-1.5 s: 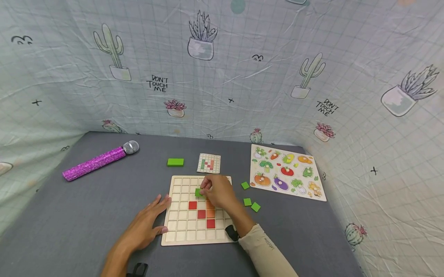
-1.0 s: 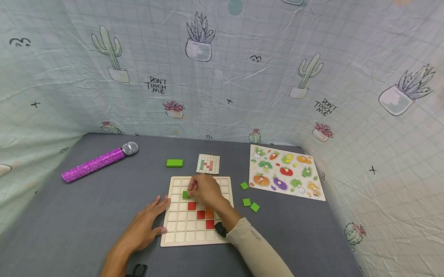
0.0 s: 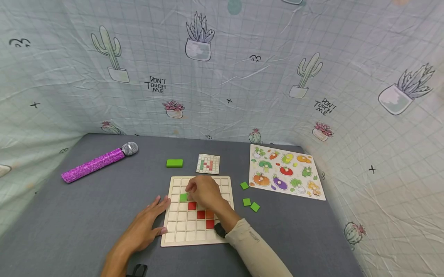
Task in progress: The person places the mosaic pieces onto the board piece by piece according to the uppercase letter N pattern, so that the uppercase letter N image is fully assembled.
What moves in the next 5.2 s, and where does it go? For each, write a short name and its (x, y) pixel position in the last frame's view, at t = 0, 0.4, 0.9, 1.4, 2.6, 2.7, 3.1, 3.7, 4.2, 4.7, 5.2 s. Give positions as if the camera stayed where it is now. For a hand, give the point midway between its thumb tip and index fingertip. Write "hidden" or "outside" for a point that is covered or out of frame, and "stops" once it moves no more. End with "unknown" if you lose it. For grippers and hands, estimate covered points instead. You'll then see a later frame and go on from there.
green square mosaic tile: (244, 185) (244, 185) (244, 185) (244, 185) (243, 185) (242, 186) (228, 189) (213, 193) (197, 197) (185, 203) (183, 206)
right hand: (187, 195) (195, 189) (213, 186) (233, 184) (237, 188) (235, 188) (228, 188) (213, 192) (197, 197) (186, 201) (184, 205)

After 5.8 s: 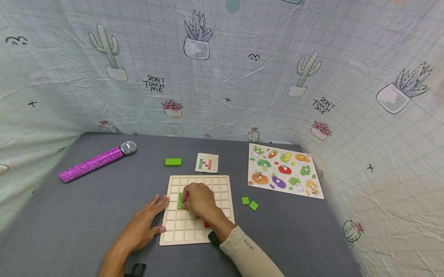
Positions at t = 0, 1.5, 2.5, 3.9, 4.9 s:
green square mosaic tile: (246, 201) hidden (244, 200) (205, 201) (182, 213)
right hand: (181, 206) (236, 198) (239, 205) (205, 200) (183, 211)

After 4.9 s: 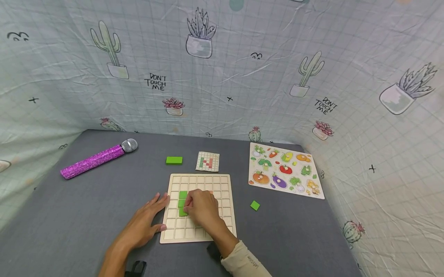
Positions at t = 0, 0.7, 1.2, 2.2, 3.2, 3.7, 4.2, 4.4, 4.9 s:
green square mosaic tile: (255, 205) (255, 205) (255, 205) (255, 204) (247, 209) (236, 206) (215, 207) (207, 209) hidden
right hand: (183, 210) (184, 211) (204, 205) (248, 202) (246, 210) (236, 206) (217, 208) (208, 210) unknown

